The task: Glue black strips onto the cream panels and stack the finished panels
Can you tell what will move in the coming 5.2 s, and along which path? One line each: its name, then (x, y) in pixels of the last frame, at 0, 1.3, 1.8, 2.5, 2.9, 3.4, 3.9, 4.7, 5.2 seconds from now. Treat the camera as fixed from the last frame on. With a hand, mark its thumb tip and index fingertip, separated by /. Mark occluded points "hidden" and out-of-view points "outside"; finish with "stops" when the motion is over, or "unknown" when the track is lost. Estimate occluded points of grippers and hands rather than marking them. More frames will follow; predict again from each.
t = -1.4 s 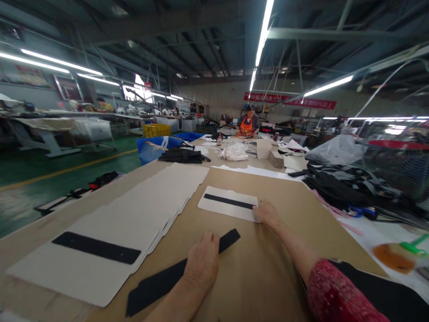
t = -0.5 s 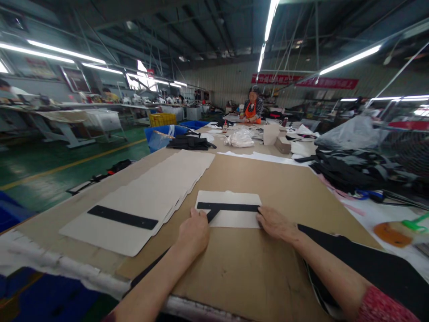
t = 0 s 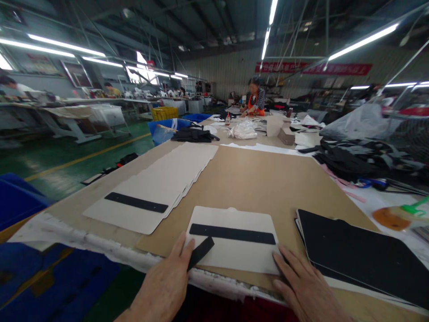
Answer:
bundle of black strips: (200, 253) (231, 246) (170, 262) (163, 255) (163, 255) (163, 252) (164, 250) (160, 249) (159, 248)
black strip: hidden (244, 245) (275, 230) (225, 221) (224, 222) (227, 221) (236, 220) stops
left hand: (172, 270)/(191, 240) (251, 258)/(244, 283) (192, 251)/(205, 243) (190, 242)/(202, 232) (189, 242)/(202, 233) (189, 243)/(201, 234) (186, 244)/(201, 233) (185, 241)/(201, 230) (185, 241)/(202, 225)
right hand: (275, 280)/(270, 257) (247, 246)/(242, 250) (249, 202)/(250, 203) (206, 216)/(202, 213) (205, 216)/(200, 217) (205, 215)/(199, 217) (264, 226)/(259, 225) (273, 223)/(271, 220) (272, 223)/(268, 221)

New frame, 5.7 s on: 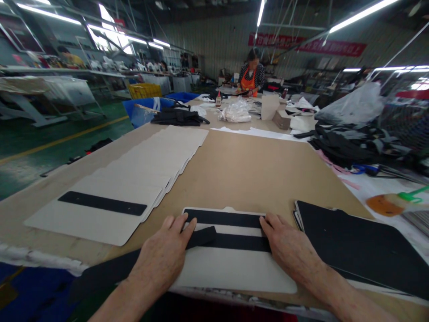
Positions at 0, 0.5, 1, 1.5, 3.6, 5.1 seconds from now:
bundle of black strips: (141, 261) (135, 262) (171, 252) (172, 251) hidden (35, 217)
cream panel: (230, 248) (230, 248) (230, 248) (230, 248) (281, 242) hidden
cream panel: (96, 210) (96, 210) (96, 210) (96, 210) (96, 210) (105, 215)
black strip: (227, 219) (229, 218) (226, 218) (226, 219) (285, 209) hidden
left hand: (172, 240)/(194, 220) (168, 244)/(190, 222) (207, 246)/(220, 226) (206, 250)/(220, 227) unknown
right hand: (275, 232)/(260, 222) (306, 224)/(291, 217) (257, 220)/(235, 215) (252, 216)/(227, 216) (351, 240)/(351, 216) unknown

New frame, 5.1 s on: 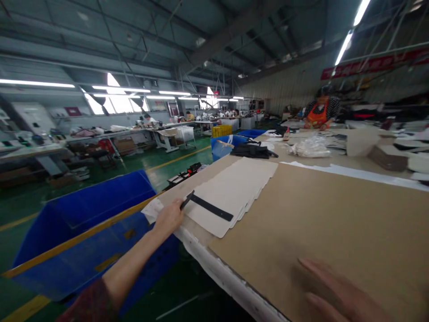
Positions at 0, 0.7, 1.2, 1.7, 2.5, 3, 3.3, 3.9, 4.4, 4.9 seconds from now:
bundle of black strips: (186, 201) (186, 199) (215, 245) (277, 280) (296, 287) (289, 293) (239, 266) (230, 254) stops
cream panel: (207, 212) (208, 211) (271, 270) (307, 292) stops
black strip: hidden hidden hidden hidden (313, 289) (332, 319) (383, 300) (292, 253) (291, 253) (311, 260)
left hand: (186, 206)/(186, 205) (188, 206)/(184, 203) (223, 247)/(228, 240) (306, 299)/(304, 316) (333, 306)/outside (313, 312)/outside (252, 273)/(269, 269) (255, 264)/(265, 252) (255, 265)/(264, 252) (251, 263)/(264, 250)

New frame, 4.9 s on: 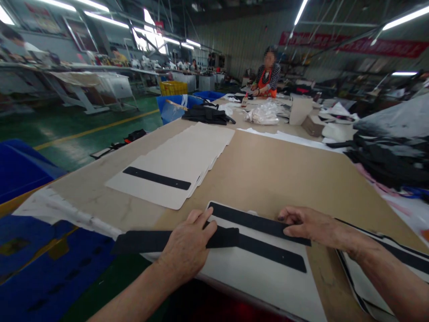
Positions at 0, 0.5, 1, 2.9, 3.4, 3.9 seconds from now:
bundle of black strips: (174, 241) (171, 240) (170, 239) hidden (161, 218) (82, 202)
cream panel: (255, 257) (255, 257) (255, 257) outside (349, 235) (349, 235)
left hand: (202, 242)/(216, 225) (200, 240)/(215, 223) (207, 235)/(216, 210) unknown
right hand: (286, 231)/(279, 224) (291, 231)/(292, 230) (294, 235)/(276, 227) outside unknown

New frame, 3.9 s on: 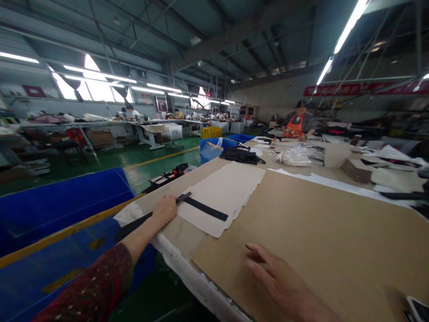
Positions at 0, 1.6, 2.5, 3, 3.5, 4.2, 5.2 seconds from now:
bundle of black strips: (153, 216) (260, 292) (271, 297) (206, 279) (207, 266) (207, 266) (204, 262)
cream panel: (200, 213) (287, 307) stops
black strip: hidden hidden (299, 307) (331, 292) (272, 264) (271, 264) (284, 271)
left hand: (181, 206)/(177, 203) (285, 309)/outside outside (227, 284)/(241, 276) (230, 274)/(243, 257) (229, 270)/(242, 257) (226, 266)/(241, 255)

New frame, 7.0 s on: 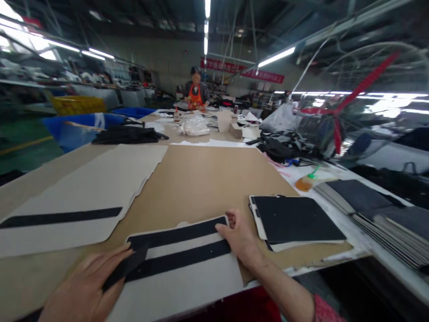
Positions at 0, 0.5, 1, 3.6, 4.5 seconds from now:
bundle of black strips: hidden hidden (30, 294) (174, 259) (172, 276)
cream panel: (182, 267) (285, 226) (295, 229) stops
black strip: (180, 234) (273, 201) (282, 208) stops
right hand: (218, 226)/(224, 214) (304, 196)/(301, 187) unknown

